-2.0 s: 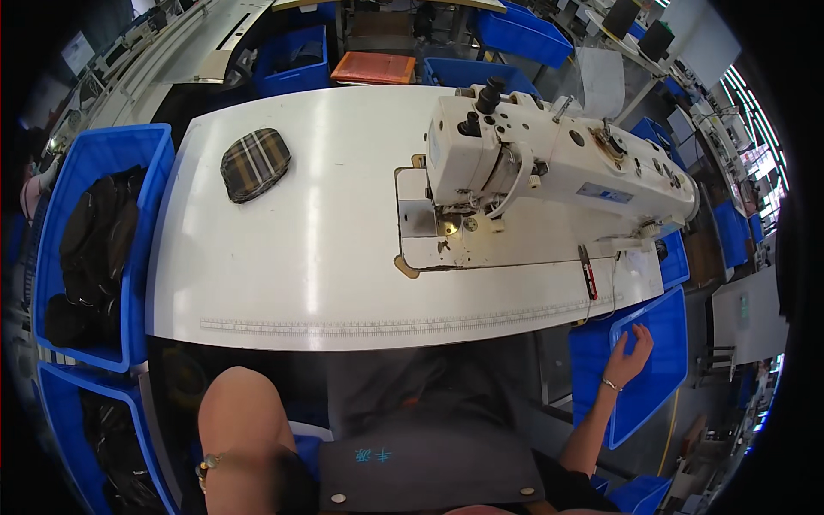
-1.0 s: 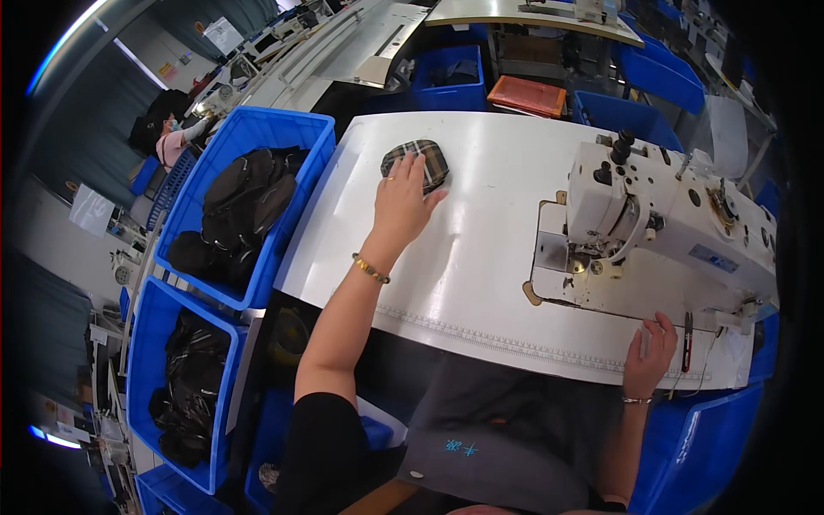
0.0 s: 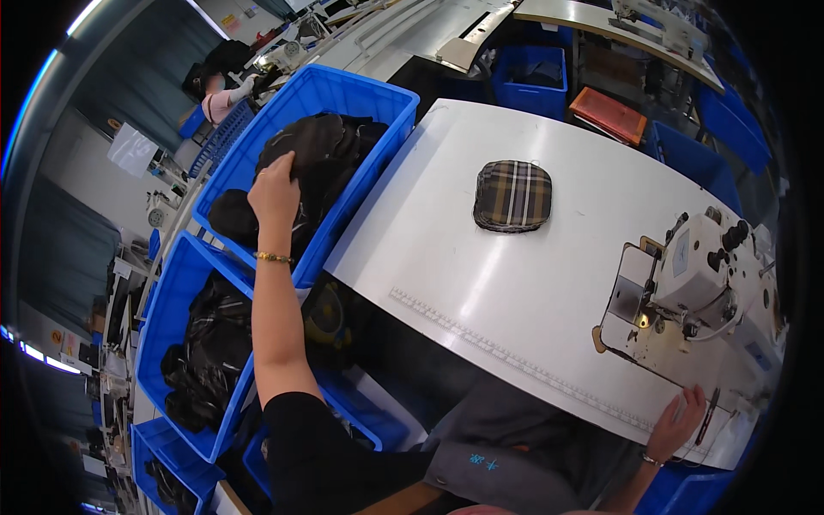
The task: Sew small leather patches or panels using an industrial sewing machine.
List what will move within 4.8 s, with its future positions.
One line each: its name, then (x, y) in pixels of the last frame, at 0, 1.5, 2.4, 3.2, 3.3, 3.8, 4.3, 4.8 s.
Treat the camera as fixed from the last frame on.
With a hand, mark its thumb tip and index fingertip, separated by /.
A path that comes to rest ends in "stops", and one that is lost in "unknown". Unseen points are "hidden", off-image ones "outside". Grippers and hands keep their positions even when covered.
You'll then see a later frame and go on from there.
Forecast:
bunch of black zippered pouches: (303, 152) (305, 152) (341, 137) (400, 239) (421, 244) stops
bunch of black zippered pouches: (233, 214) (233, 214) (233, 214) (233, 214) (233, 214) (237, 211) (215, 170) (278, 192)
left hand: (292, 181)/(291, 159) (297, 151)/(254, 176) (347, 145)/(314, 136) (378, 219)/(379, 205) (404, 233)/(392, 219) (242, 210)/(219, 207) (211, 178)/(195, 173) (275, 193)/(242, 207)

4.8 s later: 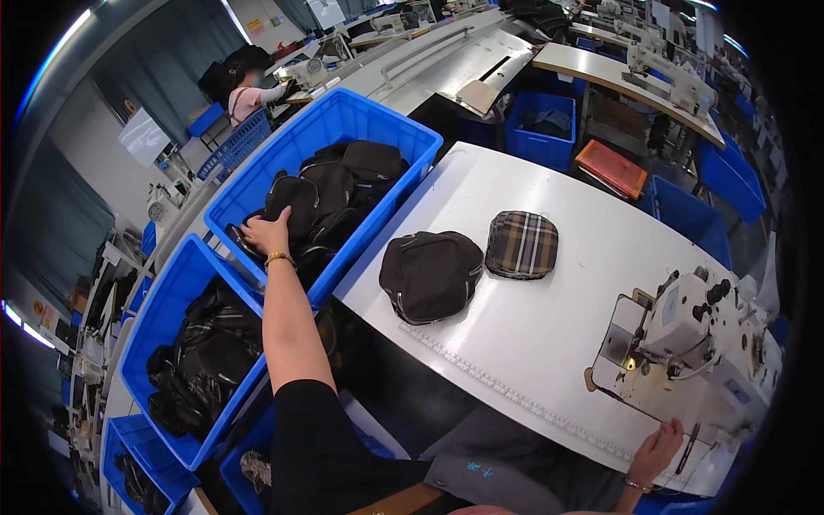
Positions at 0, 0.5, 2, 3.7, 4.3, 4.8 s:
single plaid fabric panel: hidden hidden hidden (582, 368) (599, 380) (599, 380)
bunch of black zippered pouches: (291, 209) (290, 211) (374, 204) (438, 231) stops
single black zippered pouch: hidden hidden hidden (449, 246) (516, 394) (522, 469)
left hand: (288, 210)/(252, 218) (281, 205)/(266, 215) (352, 204)/(356, 188) (484, 274)/(492, 248) (500, 400)/(497, 381) (505, 475)/(514, 454)
right hand: (661, 434)/(666, 425) (660, 434)/(666, 423) (655, 432)/(661, 422) (562, 418)/(569, 404) (574, 440)/(574, 423) (547, 469)/(533, 478)

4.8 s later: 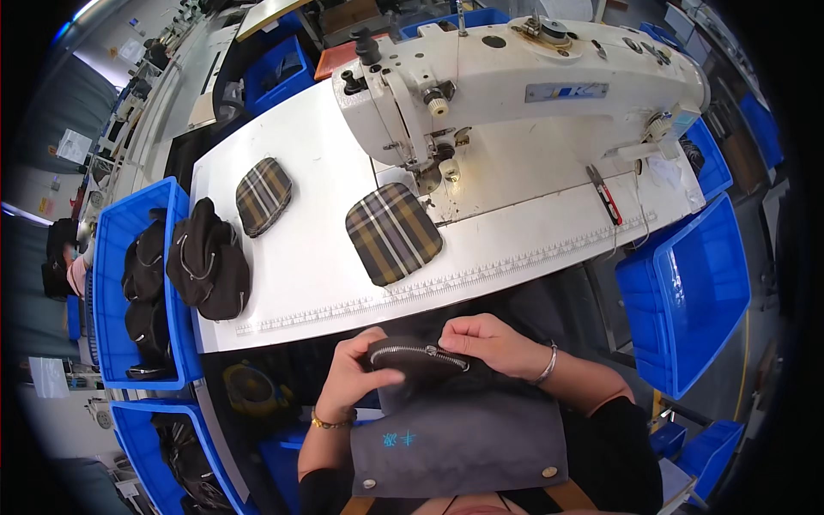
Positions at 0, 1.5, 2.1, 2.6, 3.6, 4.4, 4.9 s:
single black zippered pouch: (417, 362) (425, 338) (422, 329) (417, 331) (391, 257) (393, 262) (395, 263)
left hand: (404, 380)/(399, 354) (405, 324)/(408, 319) (386, 314)/(388, 315) (380, 301)/(382, 301) (395, 196)/(388, 188) (390, 202)/(380, 195) (389, 205)/(379, 193)
right hand: (439, 344)/(441, 360) (455, 333)/(452, 327) (458, 316)/(461, 322) (452, 329)/(457, 332) (443, 244)/(440, 236) (449, 244)/(452, 242) (450, 246)/(456, 243)

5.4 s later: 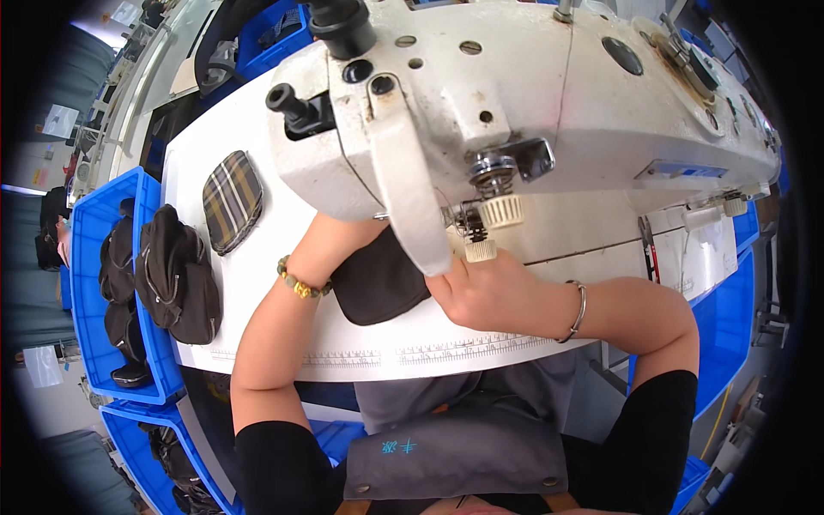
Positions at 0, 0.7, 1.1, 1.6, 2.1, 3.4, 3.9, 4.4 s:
single black zippered pouch: (382, 279) (388, 254) (396, 251) (381, 223) (382, 226) (394, 226) (388, 233) (413, 240)
left hand: (403, 202)/(405, 166) (405, 169)/(403, 138) (390, 230)/(380, 198) (272, 178)/(241, 170) (394, 276)/(399, 229) (397, 253)/(402, 238) (411, 265)/(416, 240) (405, 265)/(407, 249)
right hand: (453, 280)/(437, 260) (456, 262)/(439, 242) (455, 251)/(431, 231) (454, 250)/(435, 235) (445, 238)/(443, 229) (455, 251)/(443, 239) (450, 261)/(449, 253) (454, 287)/(455, 280)

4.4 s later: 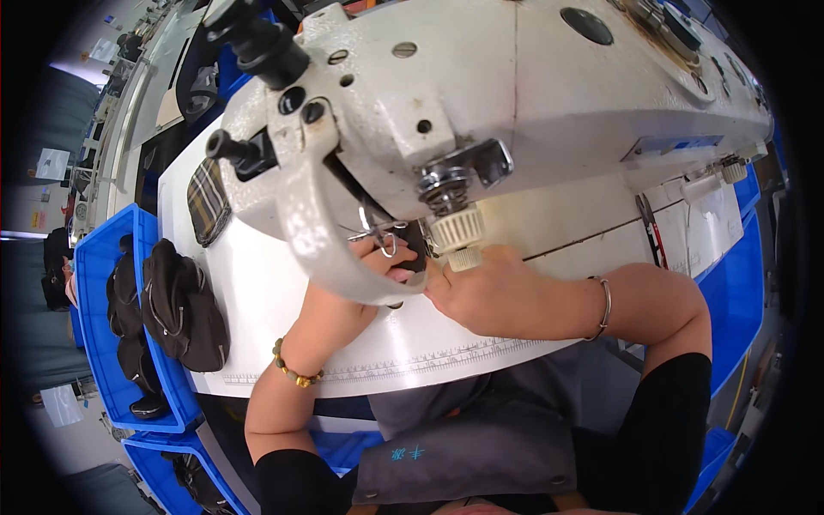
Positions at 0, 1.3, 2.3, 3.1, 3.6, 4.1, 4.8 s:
single black zippered pouch: (406, 248) (404, 255) (394, 236) (362, 255) (360, 258) (359, 265) (378, 283)
left hand: (400, 275)/(400, 258) (406, 255)/(405, 241) (369, 229)/(373, 221) (378, 230)/(369, 196) (380, 241)/(372, 198) (400, 222)/(386, 203) (389, 225)/(379, 201)
right hand: (452, 291)/(453, 284) (450, 291)/(459, 289) (451, 271)/(458, 267) (443, 271)/(444, 262) (436, 272)/(403, 245) (446, 276)/(421, 248) (449, 271)/(449, 266)

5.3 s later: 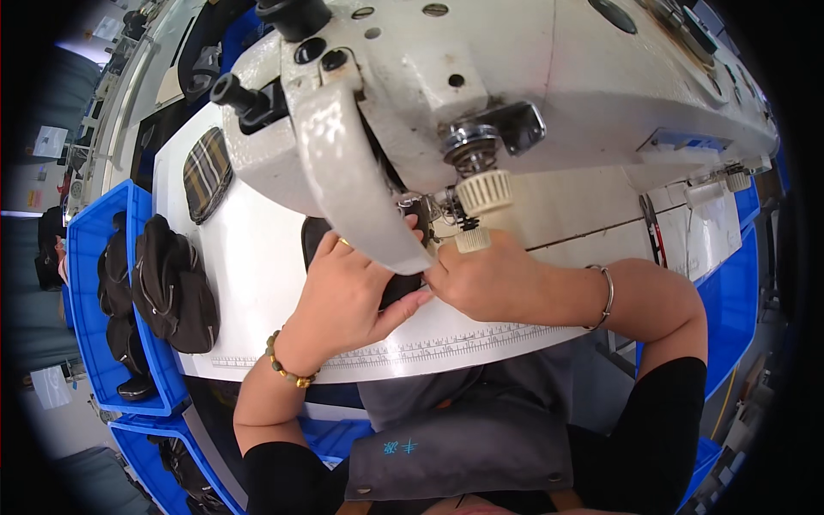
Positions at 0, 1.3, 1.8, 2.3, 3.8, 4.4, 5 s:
single black zippered pouch: (373, 259) (366, 242) (362, 230) (364, 220) (369, 221) (372, 232) (369, 228)
left hand: (410, 283)/(411, 240) (414, 268)/(414, 246) (401, 236)/(396, 221) (400, 248)/(395, 218) (408, 238)/(403, 215) (392, 238)/(393, 223) (394, 245)/(404, 227)
right hand: (447, 280)/(451, 272) (451, 285)/(458, 280) (452, 265)/(455, 261) (429, 227)/(439, 223) (437, 241)/(425, 233) (447, 276)/(452, 272) (456, 277)/(462, 272)

